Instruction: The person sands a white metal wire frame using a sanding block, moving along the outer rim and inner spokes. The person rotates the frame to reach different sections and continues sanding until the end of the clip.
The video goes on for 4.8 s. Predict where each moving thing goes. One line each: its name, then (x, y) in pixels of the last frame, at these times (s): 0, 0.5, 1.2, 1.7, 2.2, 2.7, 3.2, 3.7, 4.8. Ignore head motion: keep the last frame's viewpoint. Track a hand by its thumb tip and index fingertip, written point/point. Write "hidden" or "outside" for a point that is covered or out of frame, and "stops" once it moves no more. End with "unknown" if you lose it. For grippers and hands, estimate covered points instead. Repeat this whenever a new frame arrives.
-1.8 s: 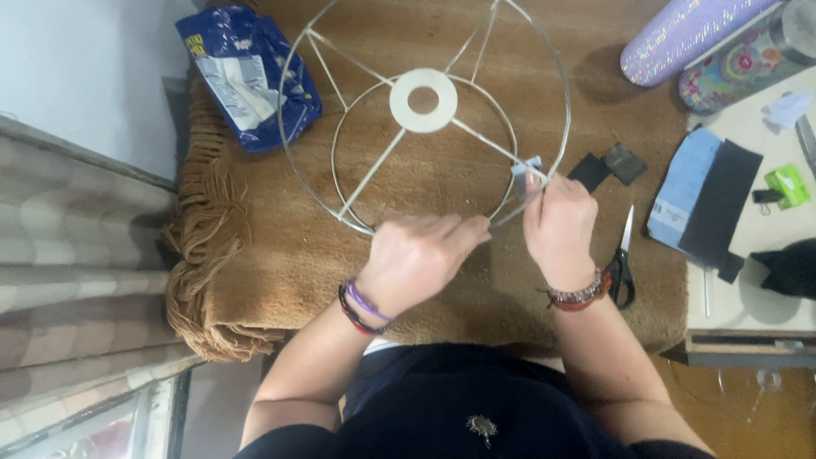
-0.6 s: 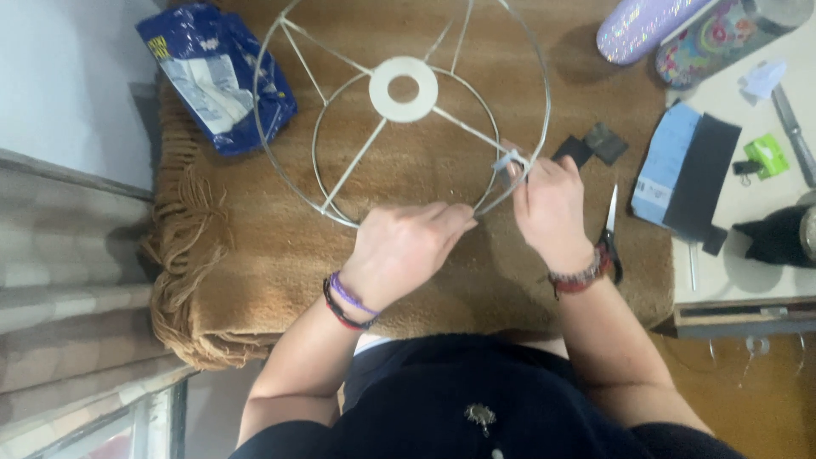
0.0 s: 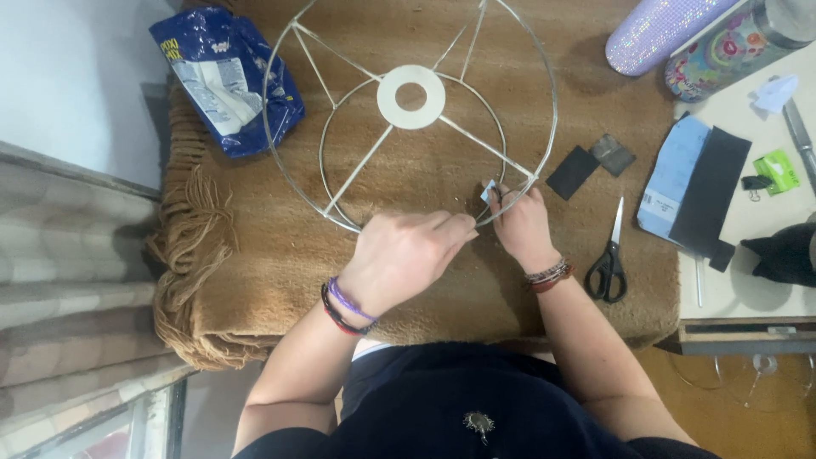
white wire lampshade frame: (412, 122) (498, 103) (489, 106) (494, 104) (482, 121) (477, 119) stops
small blue-backed sandpaper piece: (491, 194) (465, 230) (448, 223) (433, 216) hidden hidden hidden hidden (397, 211)
left hand: (466, 229)/(468, 229) (465, 191)/(472, 169) (487, 218)/(481, 219) (443, 185)/(424, 191) (407, 157)/(452, 151) (410, 162)/(450, 158) (408, 163)/(450, 155) (405, 161)/(448, 156) (390, 149)/(383, 159)
right hand: (485, 193)/(491, 192) (466, 233)/(473, 236) (465, 222)/(473, 221) (431, 220)/(431, 213) (406, 171)/(401, 164) (408, 205)/(405, 189) (392, 209)/(391, 195) (392, 202)/(392, 189) (393, 207)/(408, 209)

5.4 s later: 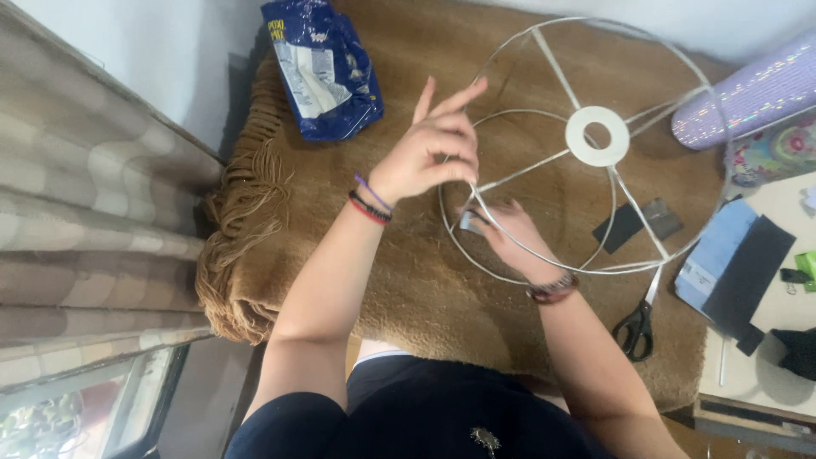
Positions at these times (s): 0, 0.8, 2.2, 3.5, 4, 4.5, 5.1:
white wire lampshade frame: (567, 159) (610, 192) (552, 146) (565, 143) (568, 144) (563, 145) (576, 152)
small blue-backed sandpaper piece: (471, 221) (608, 300) (721, 276) (576, 285) (628, 252) (674, 224) (719, 272)
left hand: (482, 176)/(473, 177) (619, 186)/(625, 168) (564, 291)/(563, 294) (555, 303)/(560, 299) (559, 305)/(565, 303) (553, 304)/(558, 303) (568, 316)/(570, 312)
right hand: (467, 221)/(465, 223) (604, 299)/(602, 289) (711, 287)/(766, 281) (638, 285)/(608, 271) (650, 288)/(625, 264) (672, 268)/(655, 233) (681, 301)/(656, 265)

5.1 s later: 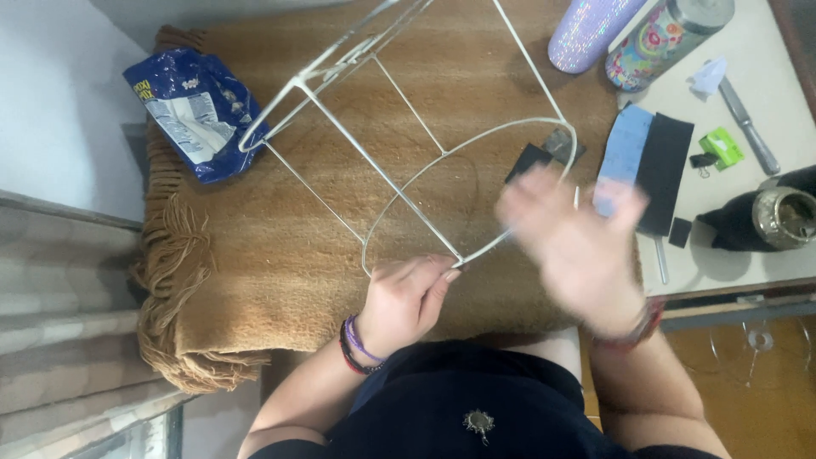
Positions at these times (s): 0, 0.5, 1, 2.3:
white wire lampshade frame: (408, 117) (408, 119) (395, 116) (455, 147)
small blue-backed sandpaper piece: (565, 185) (609, 212) (540, 211) (612, 173)
left hand: (455, 269)/(459, 265) (445, 271)/(456, 262) (430, 259)/(441, 258) (434, 258)/(469, 239)
right hand: (534, 223)/(503, 197) (620, 218)/(582, 196) (531, 215)/(547, 205) (593, 197)/(602, 159)

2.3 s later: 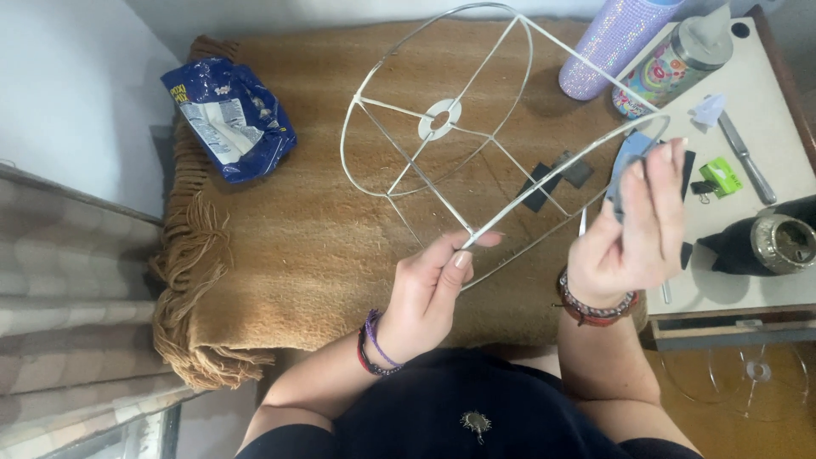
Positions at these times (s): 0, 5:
white wire lampshade frame: (485, 156) (396, 117)
small blue-backed sandpaper piece: (627, 185) (497, 103)
left hand: (461, 256)/(492, 241) (411, 232)/(435, 236)
right hand: (609, 206)/(619, 172) (509, 134)/(496, 116)

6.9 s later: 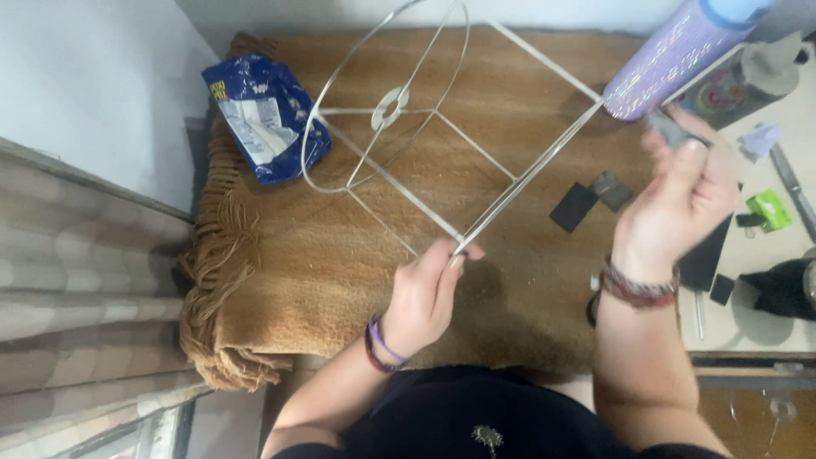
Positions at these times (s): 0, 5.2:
white wire lampshade frame: (444, 140) (518, 176)
left hand: (453, 254)/(474, 247) (527, 303)/(531, 306)
right hand: (667, 146)/(645, 143) (606, 248)/(616, 239)

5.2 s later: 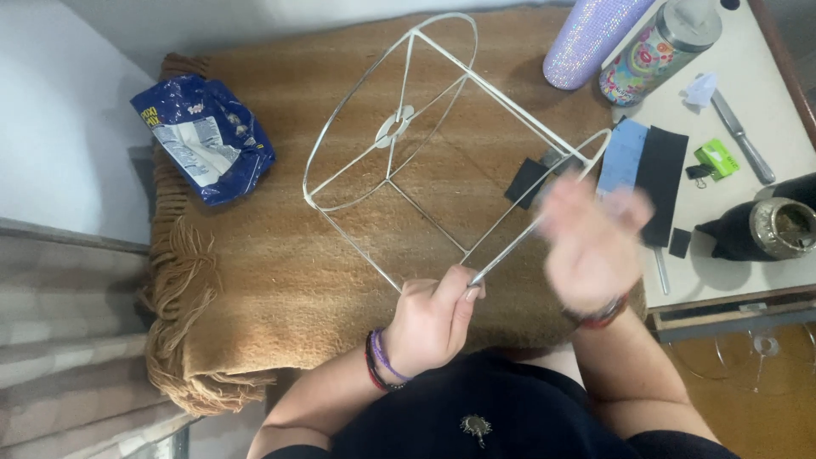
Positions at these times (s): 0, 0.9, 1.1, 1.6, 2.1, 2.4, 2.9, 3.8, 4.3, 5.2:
white wire lampshade frame: (444, 166) (414, 126) (384, 128) (386, 136) (440, 111) (461, 123) (429, 134) (421, 160) (421, 162) (415, 152)
small blue-backed sandpaper piece: hidden (549, 116) (559, 157) (485, 210) (529, 197) (562, 218) (530, 238) (548, 247) hidden hidden
left hand: (469, 291)/(477, 293) (424, 262)/(435, 256) (437, 256)/(440, 228) (448, 277)/(442, 261) (492, 248)/(488, 232) (384, 229)/(369, 209) (385, 211)/(412, 223) (421, 278)/(410, 284) (422, 278)/(413, 287) (415, 270)/(411, 282)
right hand: (541, 224)/(546, 215) (566, 133)/(554, 128) (584, 150)/(576, 145) (510, 199)/(504, 202) (539, 199)/(530, 195) (554, 208)/(552, 212) (528, 228)/(517, 226) (536, 246)/(532, 246) (507, 274)/(483, 259) (483, 287)/(465, 274)

